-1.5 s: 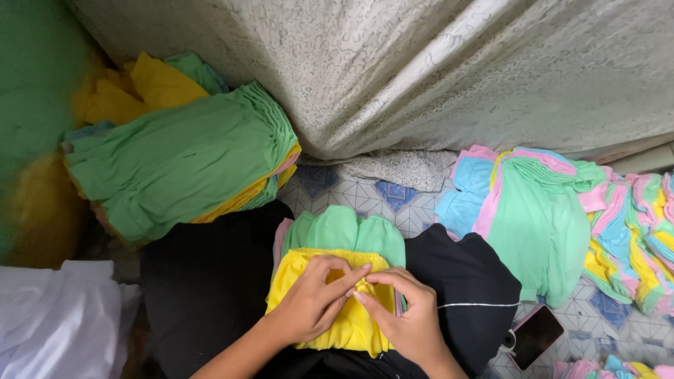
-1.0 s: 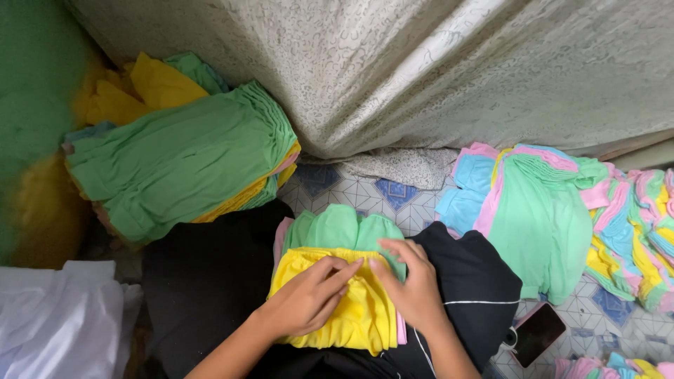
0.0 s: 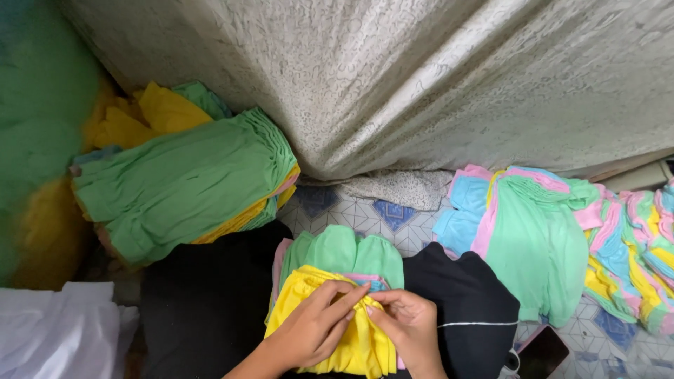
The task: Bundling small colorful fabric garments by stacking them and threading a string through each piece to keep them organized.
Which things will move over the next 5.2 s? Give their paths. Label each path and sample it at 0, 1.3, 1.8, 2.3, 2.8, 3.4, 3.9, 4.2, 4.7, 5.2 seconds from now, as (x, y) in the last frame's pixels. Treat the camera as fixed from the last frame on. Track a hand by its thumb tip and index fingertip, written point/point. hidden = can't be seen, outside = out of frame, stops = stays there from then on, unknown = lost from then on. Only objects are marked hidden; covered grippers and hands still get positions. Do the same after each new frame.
left hand: (346, 317)/(369, 287) (332, 322)/(356, 292) (345, 326)/(368, 289) (342, 319)/(362, 288) (332, 330)/(357, 292) (331, 330)/(352, 288) (336, 323)/(355, 289) (337, 322)/(359, 287) (322, 337)/(351, 297) (328, 333)/(356, 292)
right hand: (372, 315)/(371, 301) (377, 299)/(381, 287) (373, 313)/(374, 297) (376, 304)/(363, 296) (376, 288)/(379, 270) (374, 293)/(376, 284) (369, 305)/(355, 296) (358, 317)/(353, 297) (373, 289)/(374, 271) (369, 304)/(370, 292)

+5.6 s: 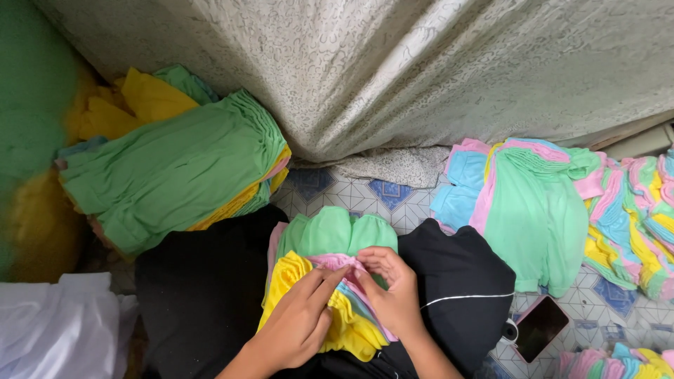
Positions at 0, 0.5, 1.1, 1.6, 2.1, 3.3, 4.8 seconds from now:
right hand: (358, 277)/(358, 257) (362, 282)/(362, 255) (358, 290)/(366, 259) (349, 299)/(355, 261) (345, 300)/(352, 270) (352, 299)/(350, 259) (387, 284)/(362, 252)

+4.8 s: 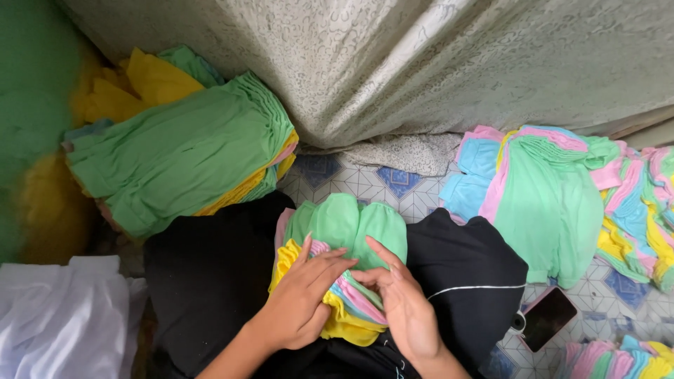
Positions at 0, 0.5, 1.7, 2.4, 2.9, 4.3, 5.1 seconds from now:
left hand: (320, 307)/(353, 264) (317, 322)/(353, 279) (323, 308)/(347, 258) (320, 307)/(351, 263) (316, 319)/(350, 273) (325, 313)/(357, 267) (324, 301)/(353, 258)
right hand: (395, 274)/(370, 242) (354, 253)/(353, 253) (356, 277)/(361, 245) (387, 275)/(365, 244) (373, 271)/(373, 273) (376, 269)/(376, 236) (367, 275)/(372, 234)

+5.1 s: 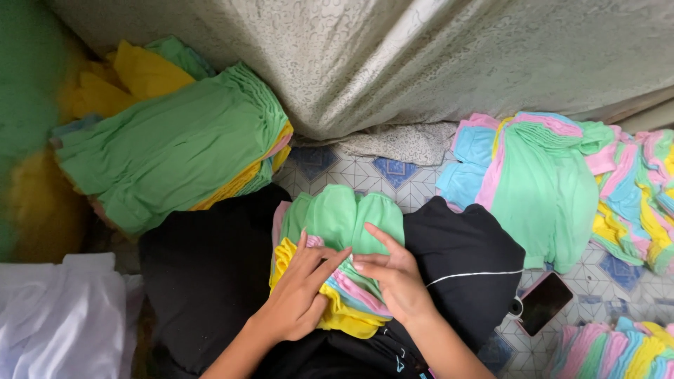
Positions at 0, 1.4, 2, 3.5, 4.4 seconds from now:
white string with needle: (451, 277) (443, 283) (449, 285) (463, 295) (465, 290)
left hand: (318, 295)/(347, 252) (331, 286)/(371, 254) (340, 279)/(362, 238) (334, 288)/(356, 239) (343, 288)/(359, 242)
right hand: (362, 269)/(366, 228) (527, 315)/(526, 318) (618, 301)/(616, 278) (344, 326)/(341, 323) (354, 305)/(350, 303)

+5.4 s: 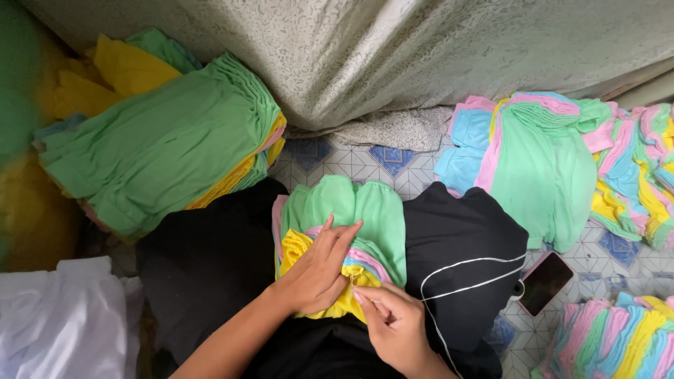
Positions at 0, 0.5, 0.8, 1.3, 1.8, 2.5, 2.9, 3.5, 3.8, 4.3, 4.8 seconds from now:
white string with needle: (467, 275) (466, 275) (470, 276) (470, 278) (470, 278) (477, 274) (423, 275) (465, 267) (470, 266) (449, 220) (459, 238)
left hand: (338, 277)/(357, 225) (338, 279)/(359, 229) (343, 280)/(361, 234) (344, 272)/(364, 244) (338, 282)/(356, 256) (336, 273)/(350, 242) (335, 275)/(349, 244) (333, 263)/(345, 233) (330, 265)/(343, 238) (324, 277)/(343, 249) (336, 268)/(351, 240)
right hand: (359, 300)/(355, 294) (364, 303)/(356, 291) (364, 280)/(361, 272) (358, 276)/(357, 269) (360, 274)/(359, 263) (360, 251)/(361, 248) (412, 208)/(413, 210) (349, 250)/(354, 248) (370, 267)/(364, 259) outside/(643, 138) outside

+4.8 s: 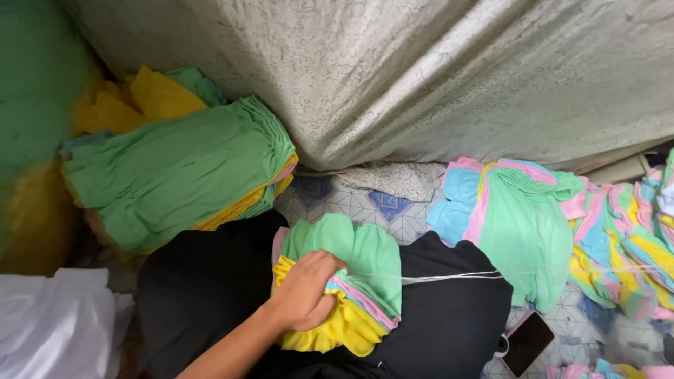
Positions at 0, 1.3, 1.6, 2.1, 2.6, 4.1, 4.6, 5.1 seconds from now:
white string with needle: (442, 278) (436, 266) (437, 265) (435, 269) (438, 266) hidden (433, 340) (432, 339)
left hand: (329, 296)/(344, 271) (338, 302)/(345, 269) (331, 299)/(344, 275) (342, 287)/(346, 264) (340, 290)/(345, 267) (328, 290)/(340, 270) (335, 297)/(344, 277) (335, 296)/(345, 274)
right hand: (635, 273)/(638, 245) (356, 279)/(384, 286) (359, 280)/(387, 286) (361, 278)/(358, 277) (358, 260)/(357, 258) unknown

